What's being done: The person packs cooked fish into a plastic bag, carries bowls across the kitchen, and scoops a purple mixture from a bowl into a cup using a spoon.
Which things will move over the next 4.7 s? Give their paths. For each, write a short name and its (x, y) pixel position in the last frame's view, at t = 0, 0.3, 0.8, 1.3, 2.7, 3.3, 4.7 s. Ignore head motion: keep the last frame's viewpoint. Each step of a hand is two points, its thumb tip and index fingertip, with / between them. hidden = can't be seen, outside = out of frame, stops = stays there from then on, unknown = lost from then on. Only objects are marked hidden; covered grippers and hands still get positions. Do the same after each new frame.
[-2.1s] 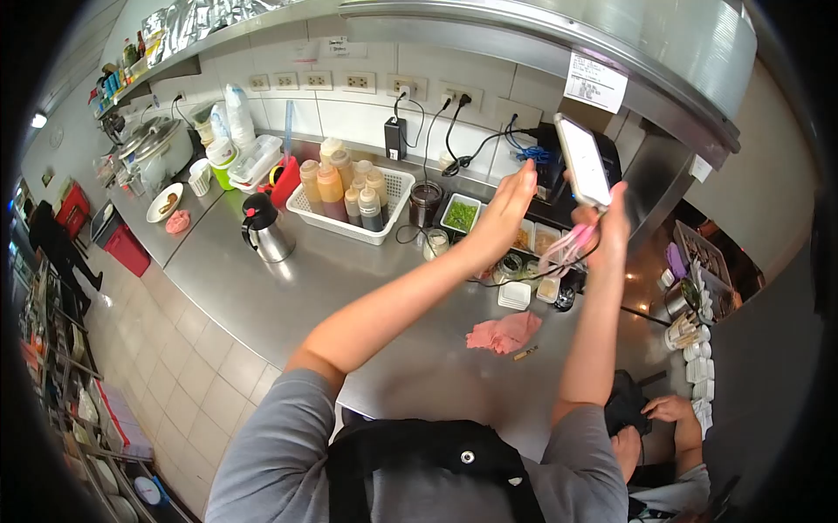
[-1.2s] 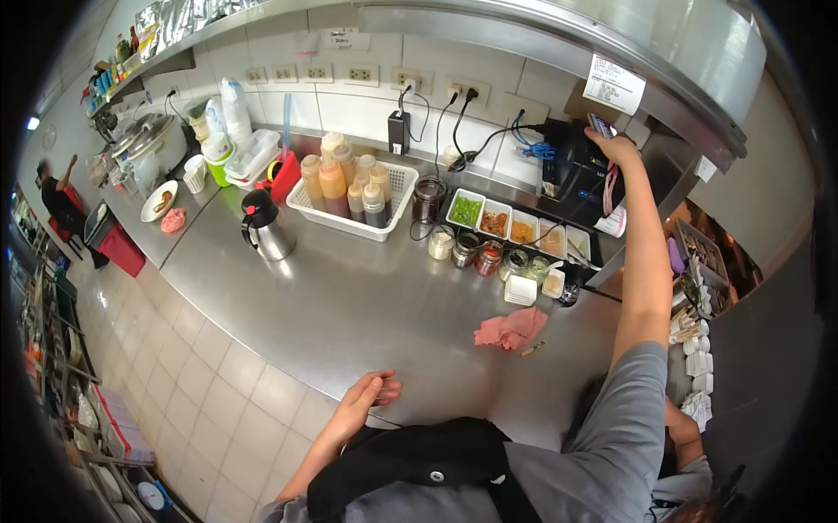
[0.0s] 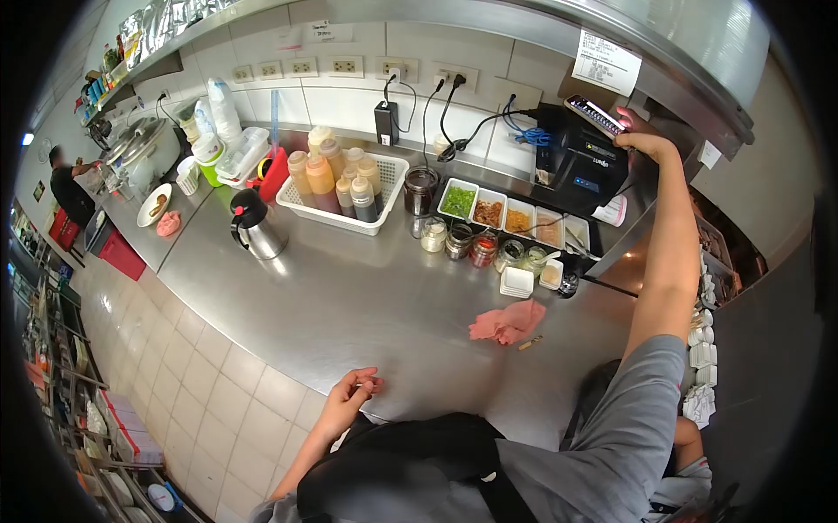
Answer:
smartphone with pink strap: (596, 116) (593, 113) (591, 105) (588, 104) (579, 100) (573, 98) (582, 102)
left hand: (370, 382)/(376, 371) (381, 376)/(384, 364) (380, 370)/(383, 357) (380, 364)/(383, 352) (376, 357)/(379, 346) (384, 352)/(388, 342) (374, 352)/(380, 342)
right hand: (615, 141)/(617, 109) (618, 137)/(616, 105) (611, 115)/(615, 103) (608, 113)/(608, 103) (580, 105)/(586, 101) (574, 112)/(579, 104) (591, 125)/(594, 94)

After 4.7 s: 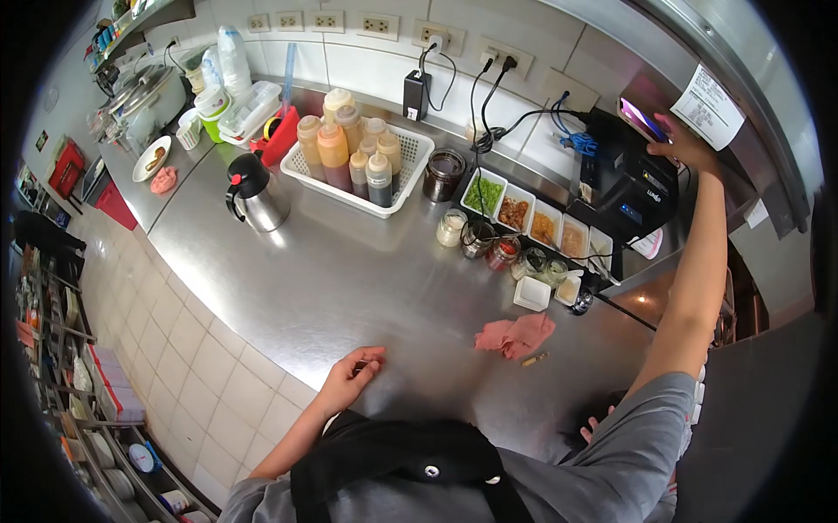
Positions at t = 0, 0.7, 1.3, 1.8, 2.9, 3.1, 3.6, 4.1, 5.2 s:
smartphone with pink strap: (643, 120) (652, 135) stops
thin black charging cable: (547, 254) (535, 244) (552, 246) (687, 167) (684, 175) (688, 182) (688, 182) hidden hidden
left hand: (376, 364)/(383, 351) (380, 363)/(387, 349) (512, 253)/(535, 219) (583, 138)/(584, 131) (587, 112)/(602, 113) (560, 124)/(575, 126) (315, 390)/(322, 390) (324, 402)/(332, 396) (160, 352)/(164, 347)
right hand: (650, 150)/(656, 114) (537, 257)/(543, 239) (575, 239)/(568, 234) (695, 144)/(698, 141) (682, 142)/(679, 140) (695, 165)/(691, 153) (595, 307)/(601, 300) (448, 457)/(446, 446) (201, 237)/(225, 217)

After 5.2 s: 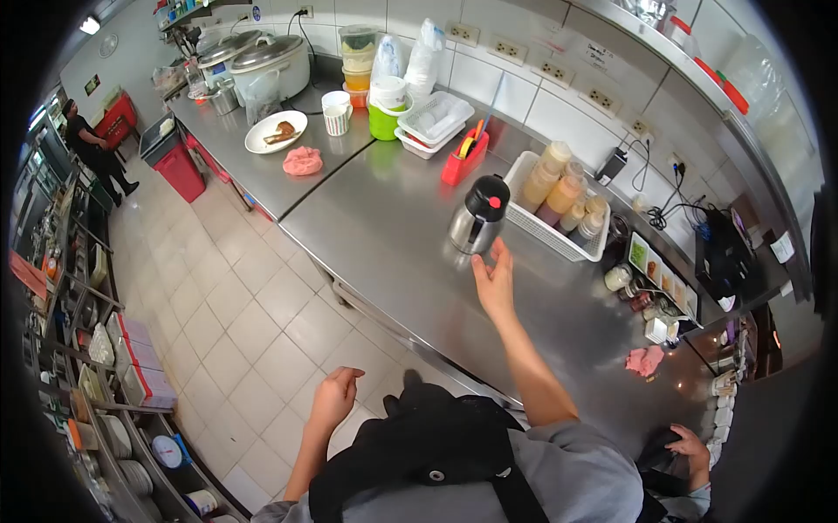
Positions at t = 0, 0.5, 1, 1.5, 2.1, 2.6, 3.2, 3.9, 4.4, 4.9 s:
steel thermos jug with black lid: (479, 216) (467, 188) (447, 174) stops
small clear plastic bag: hidden hidden hidden hidden (395, 40) (248, 98) (227, 120) (220, 139) (225, 128) (227, 128)
left hand: (352, 381)/(360, 375) (321, 320)/(327, 315) (229, 255)/(235, 251) (211, 214)/(217, 212) (216, 168)/(221, 164) (226, 131)/(221, 96) (220, 139)/(219, 134) (211, 142)/(215, 139) (216, 136)/(219, 133) (219, 137)/(222, 132)
right hand: (474, 257)/(497, 242) (463, 198)/(494, 204) (395, 176)/(407, 192) (436, 49)/(461, 37) outside (261, 67)/(259, 72) (221, 124)/(221, 124) (283, 136)/(285, 127) (283, 134)/(285, 129) (290, 134)/(296, 132)

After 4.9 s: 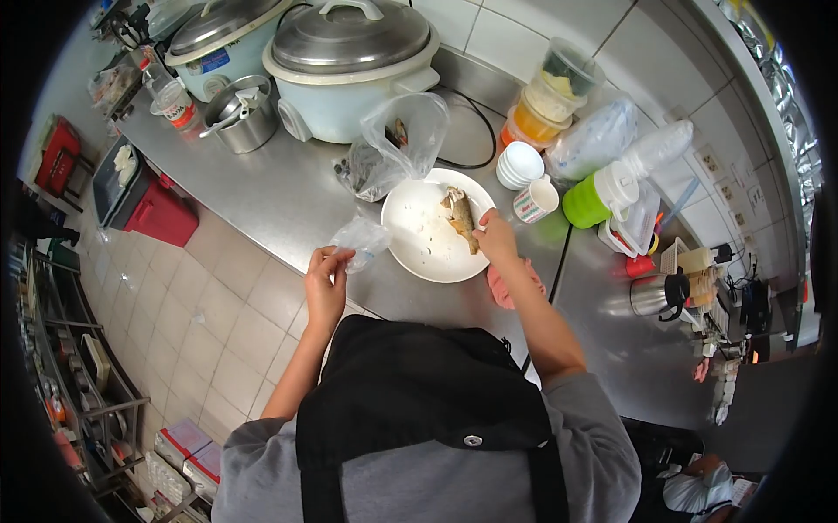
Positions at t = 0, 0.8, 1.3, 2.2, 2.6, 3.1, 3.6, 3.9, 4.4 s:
small clear plastic bag: (359, 242) (353, 234) (386, 229) (386, 225) (404, 251) (430, 238) (447, 246) (432, 245) (430, 275)
piece of cooked fish: (461, 216) (454, 217) (442, 225) (431, 243) (431, 266) (426, 239) (456, 262) (413, 265) (422, 285)
left hand: (343, 264)/(350, 254) (349, 253)/(346, 240) (373, 257)/(373, 224) (387, 258)/(416, 225) (419, 264)/(441, 231) (390, 225)/(413, 225) (445, 264)/(436, 217) (427, 241)/(428, 238) (431, 258)/(438, 262)
right hand: (475, 230)/(483, 225) (470, 237)/(478, 228) (470, 244)/(465, 241) (453, 247)/(444, 248) (437, 254)/(434, 256) (461, 236)/(466, 233) (459, 222)/(454, 204) (523, 186)/(537, 164) (437, 237)/(443, 233)

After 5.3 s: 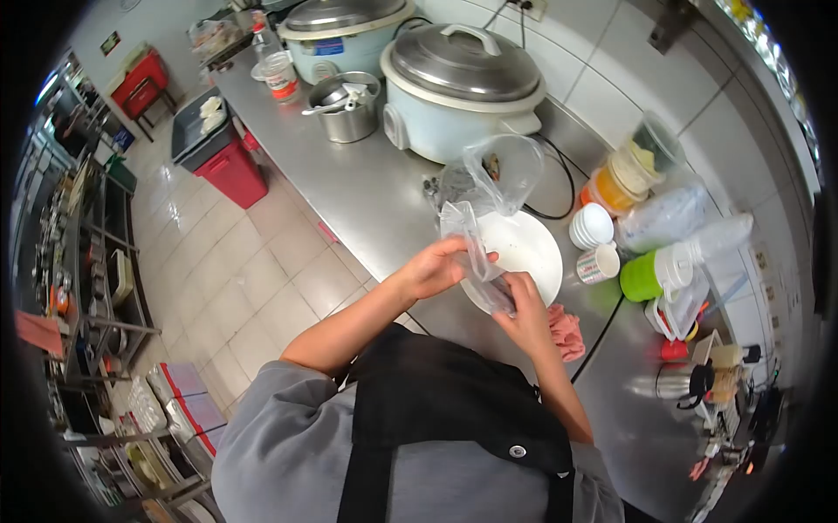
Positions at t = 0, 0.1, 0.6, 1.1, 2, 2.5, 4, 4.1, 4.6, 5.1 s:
small clear plastic bag: (477, 261) (482, 255) (501, 287) (498, 297) (624, 338) stops
piece of cooked fish: (490, 288) (498, 276) (509, 296) (495, 303) (621, 341) stops
large shallow white bowl: (511, 261) (511, 261) (511, 261) (511, 261) (511, 261) (511, 261) (516, 264) (508, 267) (360, 271) (237, 180)
left hand: (468, 239)/(487, 243) (466, 237)/(483, 234) (462, 267)/(476, 265) (488, 266)/(491, 255) (526, 354)/(530, 345) (469, 382)/(473, 373) (231, 233)/(238, 231) (228, 217)/(233, 216) (253, 90)/(259, 93) (263, 77)/(271, 82)
right hand: (497, 308)/(501, 273) (498, 302)/(505, 272) (530, 294)/(499, 304) (497, 335)/(505, 319) (621, 343)/(619, 338) (570, 321)/(564, 322) (499, 298)/(493, 291) (489, 297)/(483, 287) (330, 321)/(343, 317) (216, 217)/(230, 219)

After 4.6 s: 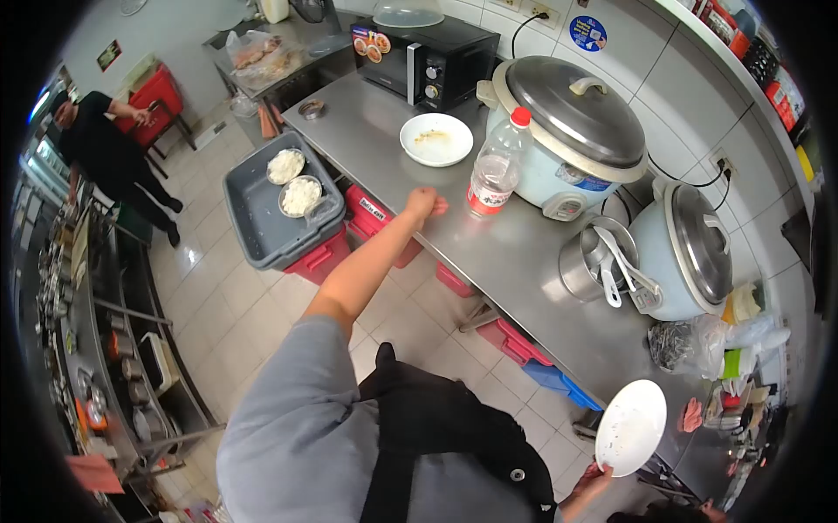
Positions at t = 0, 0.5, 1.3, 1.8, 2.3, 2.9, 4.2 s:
large shallow white bowl: (631, 428) (527, 383) (434, 269) (403, 223) (427, 243) (463, 325) (601, 499)
smaller white bowl with sauce stains: (436, 140) (433, 142) (432, 262) (405, 218) (427, 240) (465, 326) (601, 500)
small round metal dish: (312, 110) (312, 110) (312, 110) (312, 110) (312, 110) (335, 115) (675, 408)
left hand: (436, 191)/(437, 192) (425, 158)/(434, 166) (387, 277)/(400, 286) (339, 197)/(329, 208) (326, 106)/(317, 87) (335, 120)/(333, 115) (660, 398)/(661, 400)
right hand: (607, 465)/(609, 457) (521, 437)/(523, 427) (462, 317)/(453, 312) (418, 278)/(414, 271) (408, 297)/(409, 292) (424, 371)/(429, 364) (557, 512)/(559, 508)

